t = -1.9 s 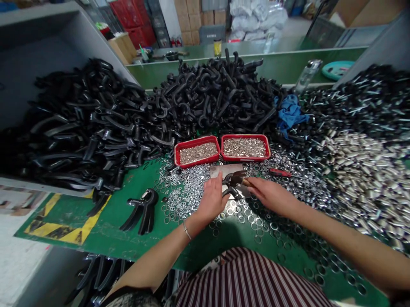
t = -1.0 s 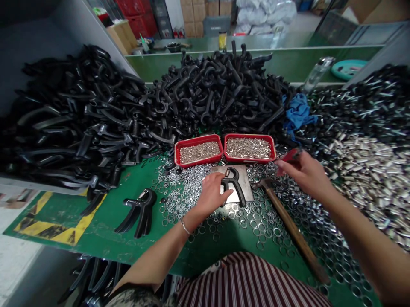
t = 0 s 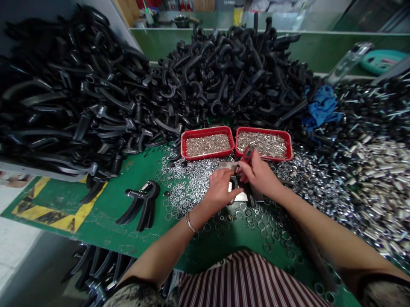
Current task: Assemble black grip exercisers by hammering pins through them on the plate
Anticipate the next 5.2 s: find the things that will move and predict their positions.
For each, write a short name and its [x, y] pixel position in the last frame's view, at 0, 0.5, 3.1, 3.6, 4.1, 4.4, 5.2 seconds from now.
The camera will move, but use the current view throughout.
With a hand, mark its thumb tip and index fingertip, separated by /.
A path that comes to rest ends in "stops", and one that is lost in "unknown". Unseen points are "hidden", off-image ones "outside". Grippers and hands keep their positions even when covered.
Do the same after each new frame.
red utility knife: [246, 158] [266, 162] [280, 158] hidden hidden hidden hidden
right hand: [239, 162]/[243, 163] [256, 165]/[259, 166] [265, 164]/[265, 164] [322, 184]/[312, 170] [225, 145]/[225, 147] [219, 145]/[220, 147] [230, 144]/[228, 144]

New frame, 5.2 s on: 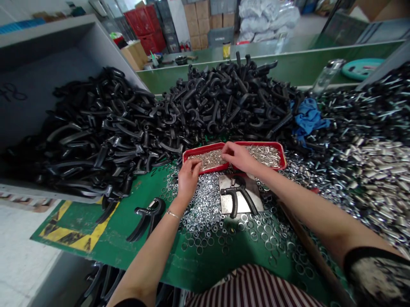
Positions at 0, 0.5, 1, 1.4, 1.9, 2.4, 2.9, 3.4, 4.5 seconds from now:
wooden-handled hammer: [306, 241] [306, 241] [306, 241] [306, 241] [303, 243] [292, 217] [265, 198] [279, 202] [255, 181]
left hand: [200, 166]/[201, 164] [237, 189]/[233, 189] [236, 191]/[238, 188] [230, 201]/[238, 188] [198, 164]/[197, 165] [197, 160]/[198, 160] [204, 168]/[205, 167] [233, 175]/[235, 176] [239, 199]/[237, 191]
right hand: [224, 159]/[223, 159] [246, 185]/[248, 187] [239, 190]/[240, 190] [240, 191]/[238, 191] [288, 224]/[298, 224] [288, 213]/[286, 204] [264, 201]/[259, 193] [276, 202]/[273, 203] [258, 186]/[252, 181]

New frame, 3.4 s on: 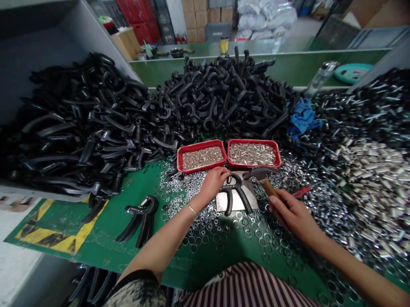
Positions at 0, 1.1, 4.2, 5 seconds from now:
wooden-handled hammer: [277, 200] [253, 179] [285, 226] [285, 226]
black grip handle with pivot head: hidden hidden [189, 195] [195, 187]
left hand: [229, 173]/[232, 174] [235, 196]/[233, 189] [191, 198]/[190, 195] [211, 184]/[206, 182]
right hand: [272, 199]/[269, 200] [255, 183]/[249, 178] [310, 163]/[320, 178] [281, 170]/[282, 176]

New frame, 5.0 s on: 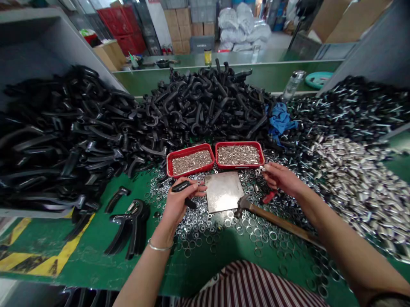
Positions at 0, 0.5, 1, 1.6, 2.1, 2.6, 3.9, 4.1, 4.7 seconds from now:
black grip handle with pivot head: [183, 189] [205, 177] [213, 182] [212, 182] [214, 183] [218, 186] [216, 181] [220, 184] [208, 183]
left hand: [198, 185]/[195, 184] [216, 174]/[214, 174] [224, 181]/[224, 178] [224, 181]/[222, 178] [226, 182]/[225, 179] [232, 188]/[230, 184] [225, 181]/[221, 176] [231, 188]/[223, 178] [207, 167]/[211, 171]
right hand: [263, 167]/[265, 173] [254, 170]/[255, 174] [240, 175]/[243, 179] [254, 171]/[251, 168] [254, 190]/[258, 191] [239, 192]/[240, 194] [239, 176]/[240, 175] [233, 179]/[233, 177] [266, 181]/[267, 184]

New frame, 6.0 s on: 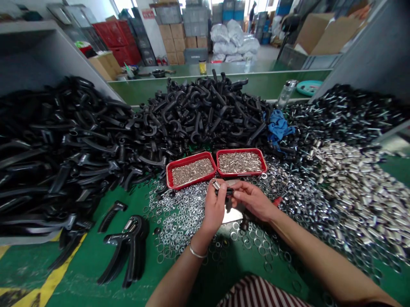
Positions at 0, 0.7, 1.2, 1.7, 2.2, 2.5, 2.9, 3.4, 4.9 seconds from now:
wooden-handled hammer: [256, 221] [256, 221] [256, 221] [256, 221] hidden hidden hidden hidden [296, 239]
black grip handle with pivot head: [228, 197] [219, 193] [224, 198] [220, 198] [226, 191] [226, 194] [230, 203] [232, 203] [223, 201]
small silver metal sleeve: [216, 185] [201, 177] [210, 179] [208, 180] [218, 184] [218, 183] [222, 187] [226, 188] hidden
left hand: [224, 185]/[226, 185] [211, 177]/[216, 180] [218, 180]/[222, 184] [216, 179]/[221, 182] [225, 185]/[224, 188] [224, 184]/[225, 185] [226, 186]/[228, 186] [231, 190]/[231, 193] [219, 186]/[219, 186]
right hand: [234, 194]/[232, 192] [286, 170]/[282, 169] [279, 166]/[280, 161] [234, 191]/[229, 188] [231, 187]/[232, 204] [230, 194]/[231, 205] [236, 194]/[233, 213] [235, 204]/[240, 208] [267, 216]/[271, 225]

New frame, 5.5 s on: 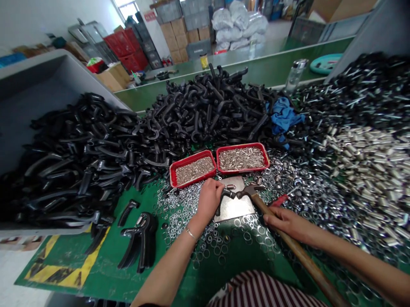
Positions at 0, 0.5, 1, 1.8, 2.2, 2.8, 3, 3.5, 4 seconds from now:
wooden-handled hammer: [290, 241] [259, 191] [292, 212] stops
black grip handle with pivot head: [224, 196] [227, 195] [226, 204] [242, 205] [244, 195] [242, 218] [242, 215] [246, 230] [233, 214]
black hooked grip handle: hidden hidden hidden hidden [190, 141] [227, 191] [229, 189] [232, 211] [223, 204]
left hand: [223, 185]/[221, 189] [237, 200]/[219, 182] [234, 205]/[213, 188] [196, 133]/[201, 132] [197, 148]/[194, 139] [231, 191]/[234, 200] [233, 190]/[235, 196] [241, 222]/[236, 210] [231, 190]/[222, 190]
right hand: [263, 217]/[270, 225] [259, 198]/[261, 201] [246, 201]/[240, 202] [247, 188]/[239, 191] [247, 175]/[243, 178] [236, 192]/[244, 199] [236, 191]/[244, 198] [236, 209]/[238, 216] [239, 165]/[240, 167]

